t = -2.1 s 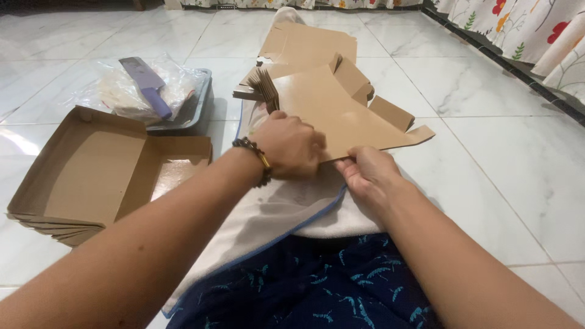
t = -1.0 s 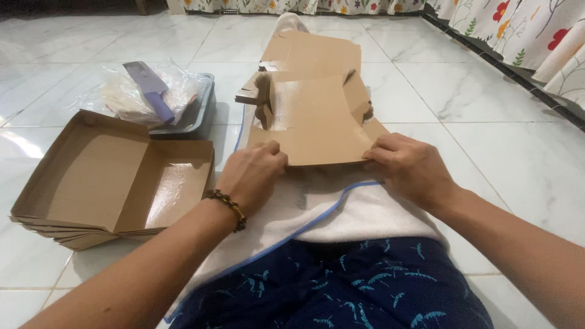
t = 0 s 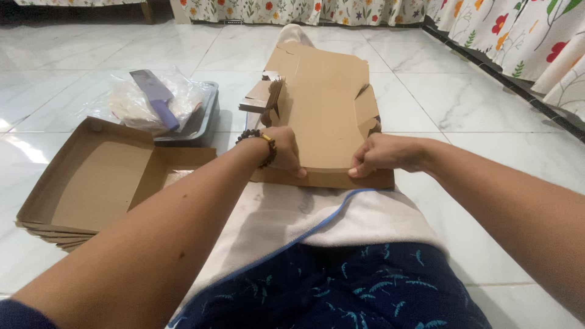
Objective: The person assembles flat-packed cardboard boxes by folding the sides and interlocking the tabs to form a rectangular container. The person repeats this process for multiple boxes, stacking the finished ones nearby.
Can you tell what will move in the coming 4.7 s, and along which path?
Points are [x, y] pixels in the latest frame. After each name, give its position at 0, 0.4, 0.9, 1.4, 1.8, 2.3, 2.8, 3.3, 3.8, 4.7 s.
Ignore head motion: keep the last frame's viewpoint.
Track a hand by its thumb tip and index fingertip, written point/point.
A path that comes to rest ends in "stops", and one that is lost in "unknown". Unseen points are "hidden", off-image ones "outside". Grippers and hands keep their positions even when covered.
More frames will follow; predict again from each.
stack of creased cardboard box blanks: [322, 133] [316, 130] [312, 127] [300, 182] [290, 172] [337, 191] [353, 188] [358, 190] [361, 189] [326, 115]
left hand: [301, 178]/[292, 164] [301, 176]/[284, 159] [282, 156]/[232, 137] [221, 170]/[230, 166] [217, 145]/[224, 151] [338, 117]/[310, 110] [357, 133]/[321, 101] [379, 166]/[343, 133] [381, 162]/[343, 129] [290, 157]/[306, 139]
right hand: [354, 177]/[357, 179] [346, 175]/[358, 166] [322, 176]/[327, 175] [251, 168]/[245, 164] [306, 206]/[298, 141] [307, 191]/[303, 142] [325, 155]/[322, 136] [371, 157]/[361, 146] [390, 149]/[385, 163] [339, 138]/[353, 133]

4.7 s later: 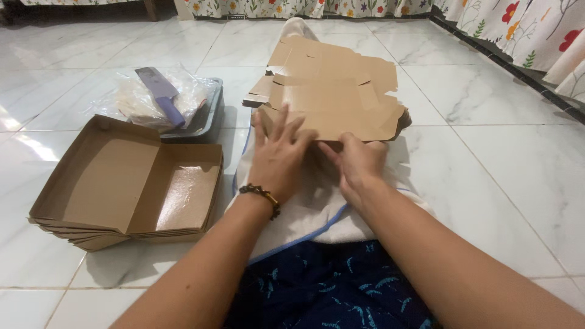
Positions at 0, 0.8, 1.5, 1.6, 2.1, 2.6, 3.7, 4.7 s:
stack of creased cardboard box blanks: [331, 111] [325, 118] [324, 128] [327, 127] [324, 144] [323, 141] [302, 158] [324, 149]
left hand: [295, 155]/[311, 135] [273, 150]/[278, 148] [300, 180]/[291, 168] [305, 180]/[297, 171] [302, 186]/[289, 187] [304, 180]/[281, 170] [221, 154]/[229, 152] [294, 112]/[256, 95]
right hand: [344, 135]/[359, 129] [372, 154]/[360, 146] [362, 179]/[360, 167] [360, 181]/[358, 166] [366, 185]/[376, 188] [352, 178]/[366, 168] [222, 171]/[225, 181] [292, 185]/[285, 169]

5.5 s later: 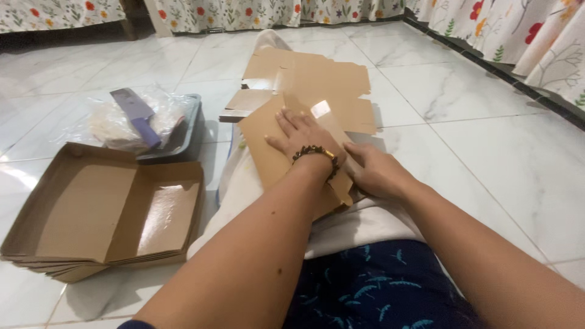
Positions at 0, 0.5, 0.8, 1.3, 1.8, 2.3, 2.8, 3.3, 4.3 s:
stack of creased cardboard box blanks: [302, 160] [298, 166] [257, 170] [252, 178] [298, 164] [307, 166] [301, 176] [288, 162] [242, 115]
left hand: [337, 157]/[296, 113] [272, 140]/[247, 131] [254, 160]/[230, 156] [169, 108]/[196, 119] [330, 116]/[275, 91] [328, 150]/[291, 117] [312, 159]/[271, 138] [294, 125]/[255, 120] [213, 155]/[221, 148]
right hand: [341, 165]/[339, 146] [363, 166]/[350, 141] [352, 173]/[335, 153] [354, 172]/[337, 155] [359, 167]/[344, 154] [347, 141]/[342, 155] [325, 160]/[334, 164] [307, 135]/[320, 145] [243, 192]/[210, 167]

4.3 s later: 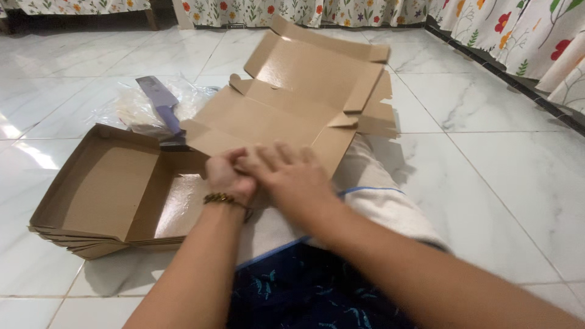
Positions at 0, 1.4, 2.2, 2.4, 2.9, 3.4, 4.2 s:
stack of creased cardboard box blanks: [294, 105] [315, 125] [301, 133] [361, 128] stops
single brown cardboard box blank: hidden hidden [350, 62] [290, 114] [298, 128] [308, 123] [321, 100]
left hand: [237, 148]/[246, 141] [289, 158]/[266, 144] [276, 160]/[263, 149] [252, 137]/[273, 142] [257, 162]/[260, 166] [304, 123]/[276, 120] [313, 124]/[313, 118]
right hand: [267, 185]/[238, 158] [323, 150]/[318, 146] [348, 114]/[334, 90] [305, 167]/[285, 153] [386, 127]/[400, 135] [357, 153]/[345, 128] [320, 162]/[324, 160]

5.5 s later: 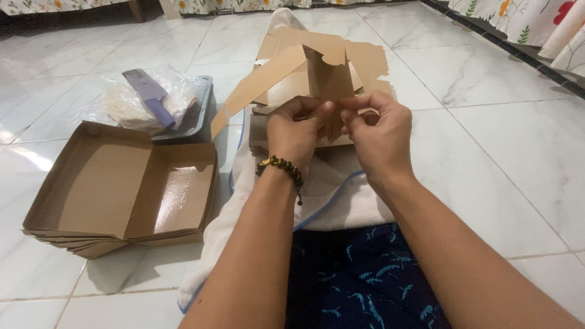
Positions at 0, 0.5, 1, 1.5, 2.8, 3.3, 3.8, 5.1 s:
single brown cardboard box blank: [311, 80] [307, 85] [310, 87] [353, 84] [322, 80] [315, 96] [317, 101] [273, 111]
left hand: [328, 107]/[325, 108] [327, 98]/[325, 106] [329, 109]/[322, 86] [335, 119]/[348, 100] [332, 101]/[331, 93] [327, 108]/[319, 92] [331, 121]/[319, 95] [340, 89]/[311, 92]
right hand: [344, 110]/[341, 108] [357, 109]/[335, 146] [357, 113]/[349, 146] [376, 101]/[364, 109] [359, 97]/[365, 107] [358, 106]/[355, 104] [370, 125]/[366, 120] [322, 127]/[322, 102]

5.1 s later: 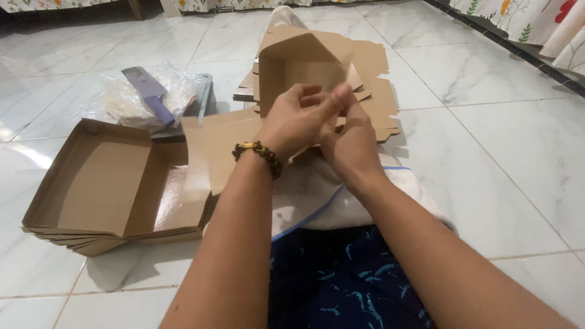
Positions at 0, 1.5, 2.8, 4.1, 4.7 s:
single brown cardboard box blank: [274, 110] [287, 102] [299, 98] [299, 96] [253, 89]
left hand: [342, 88]/[313, 90] [303, 111]/[303, 93] [320, 108]/[317, 99] [327, 97]/[319, 110] [302, 100]/[309, 79]
right hand: [323, 126]/[324, 101] [331, 125]/[327, 120] [334, 104]/[347, 110] [358, 102]/[335, 135] [358, 82]/[330, 114]

